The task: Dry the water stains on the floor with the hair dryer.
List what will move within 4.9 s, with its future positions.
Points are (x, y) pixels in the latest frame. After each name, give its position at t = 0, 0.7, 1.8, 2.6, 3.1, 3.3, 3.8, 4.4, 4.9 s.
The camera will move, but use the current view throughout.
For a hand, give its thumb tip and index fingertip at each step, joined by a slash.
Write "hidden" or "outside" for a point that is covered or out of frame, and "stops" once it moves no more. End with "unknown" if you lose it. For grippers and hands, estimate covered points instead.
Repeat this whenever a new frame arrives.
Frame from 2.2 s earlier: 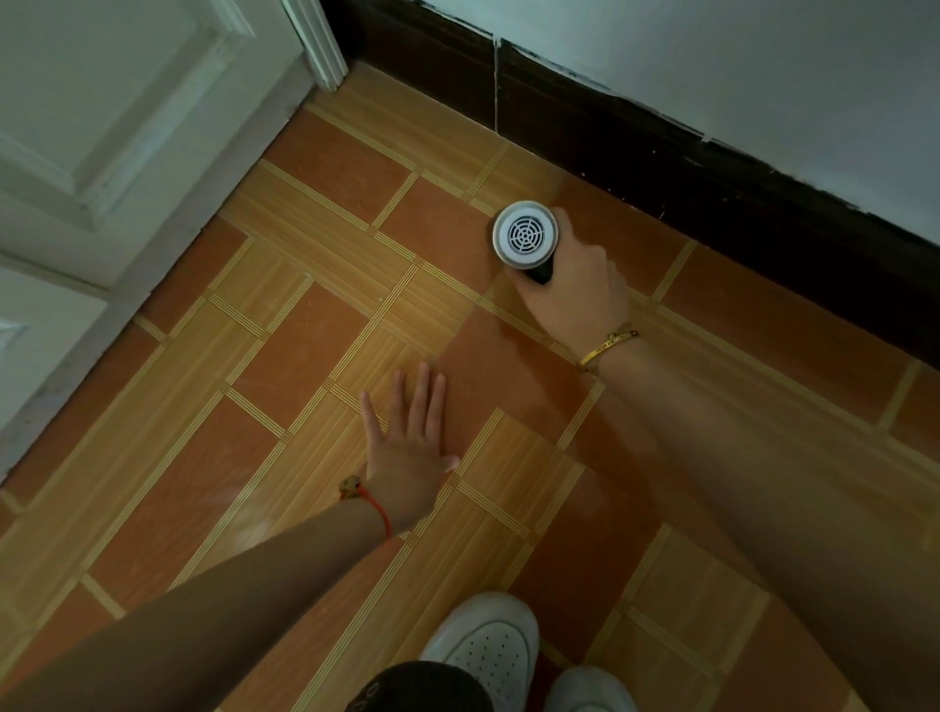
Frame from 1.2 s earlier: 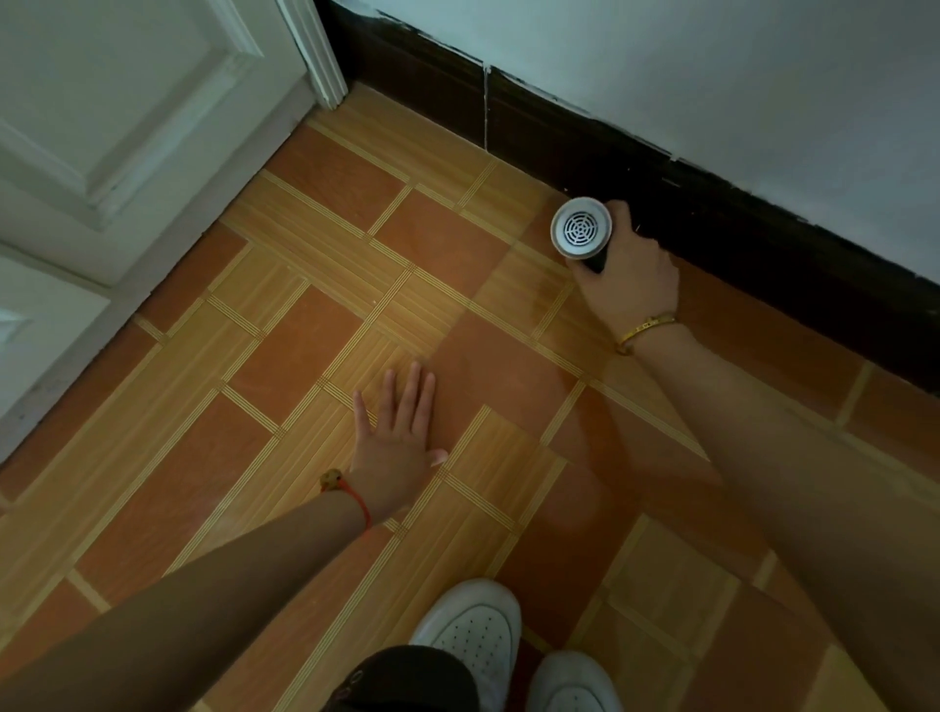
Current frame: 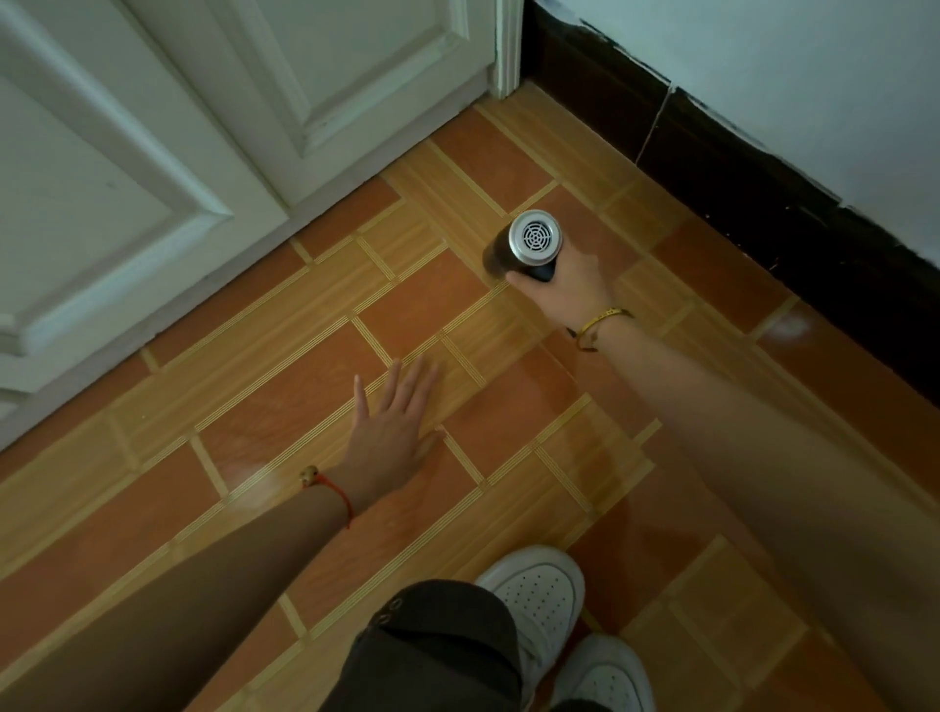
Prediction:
black hair dryer: (527, 244) (390, 266) (249, 275) (301, 241) (349, 216) (326, 228) (235, 306) (124, 380) (79, 413)
left hand: (447, 425)/(431, 360) (360, 439)/(325, 384) (296, 420)/(260, 382) (311, 428)/(273, 387) (337, 413)/(304, 368) (336, 418)/(303, 373) (264, 469)/(219, 426) (182, 529)/(125, 497) (138, 584)/(76, 557)
right hand: (507, 275)/(530, 238) (375, 298)/(391, 266) (243, 302)/(242, 253) (294, 265)/(304, 222) (340, 237)/(357, 196) (313, 259)/(327, 217) (233, 339)/(252, 315) (109, 416)/(133, 367) (72, 454)/(105, 411)

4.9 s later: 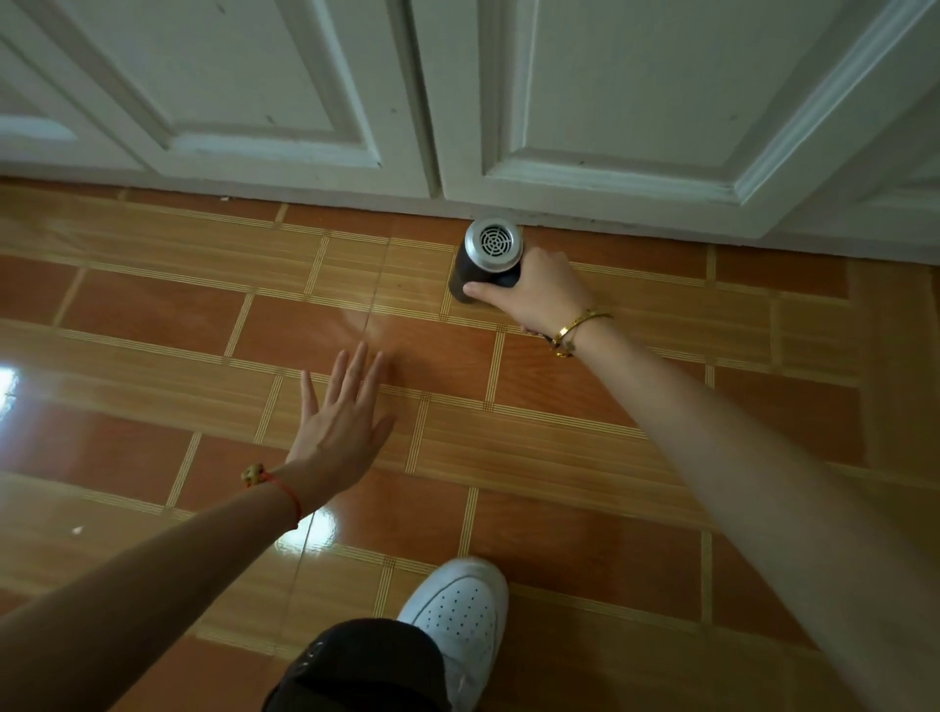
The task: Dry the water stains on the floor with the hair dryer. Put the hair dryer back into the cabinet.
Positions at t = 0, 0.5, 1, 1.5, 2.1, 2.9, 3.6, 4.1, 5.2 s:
black hair dryer: (488, 257) (423, 309) (412, 327) (550, 346) (669, 401) (708, 478) (786, 442) (802, 482) (908, 546)
left hand: (394, 407)/(377, 347) (379, 432)/(351, 372) (366, 436)/(336, 378) (436, 430)/(420, 365) (537, 441)/(535, 374) (597, 465)/(604, 398) (625, 464)/(635, 399) (650, 442)/(665, 400) (851, 488)/(814, 479)
right hand: (464, 285)/(495, 267) (400, 342)/(436, 339) (395, 361)/(433, 351) (528, 380)/(562, 375) (643, 432)/(675, 409) (693, 518)/(724, 514) (751, 462)/(782, 430) (765, 505)/(795, 509) outside/(870, 579)

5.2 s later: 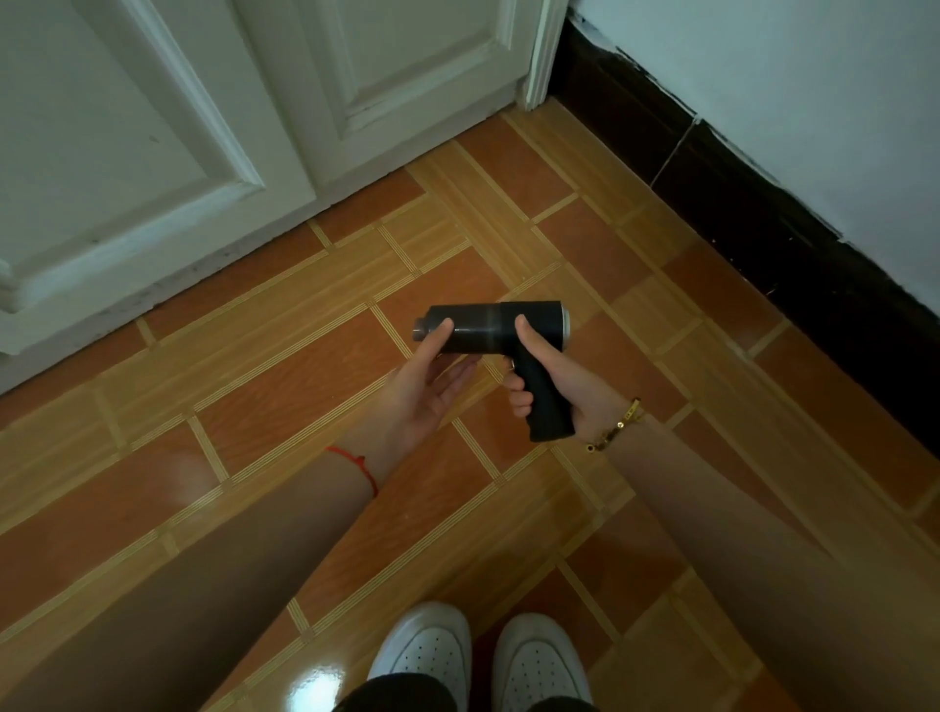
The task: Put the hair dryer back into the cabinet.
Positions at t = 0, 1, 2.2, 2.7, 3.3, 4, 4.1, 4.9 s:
black hair dryer: (507, 332) (524, 102) hidden hidden hidden hidden hidden hidden
left hand: (454, 326)/(457, 333) (430, 78)/(433, 136) unknown
right hand: (509, 321)/(505, 369) (534, 70)/(520, 175) unknown

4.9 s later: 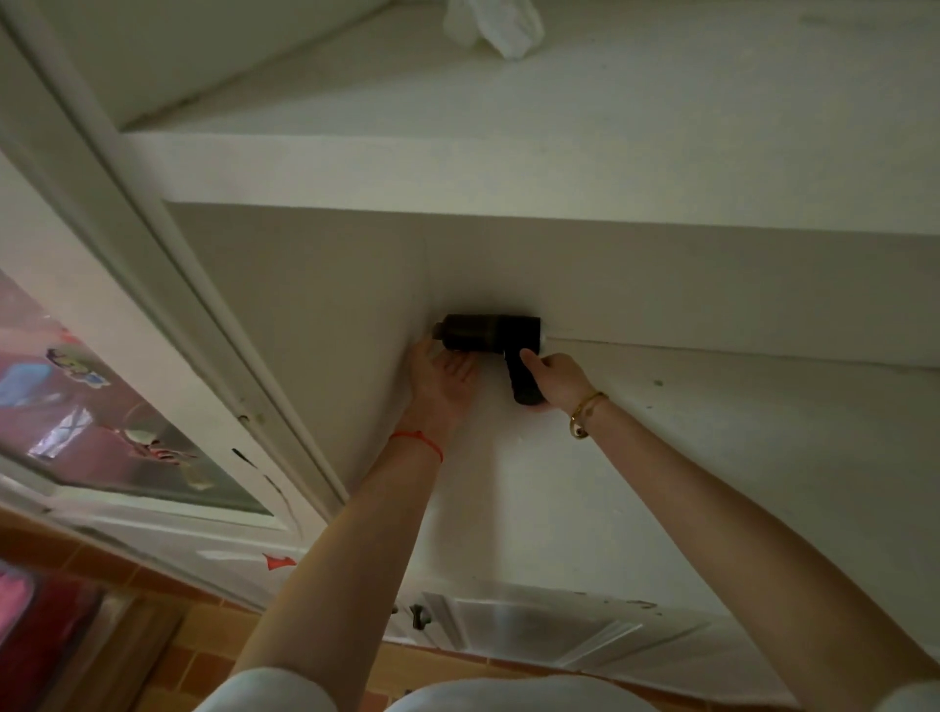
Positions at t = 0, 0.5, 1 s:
left hand: (437, 334)/(461, 342) (432, 333)/(456, 342) (447, 360)/(445, 356)

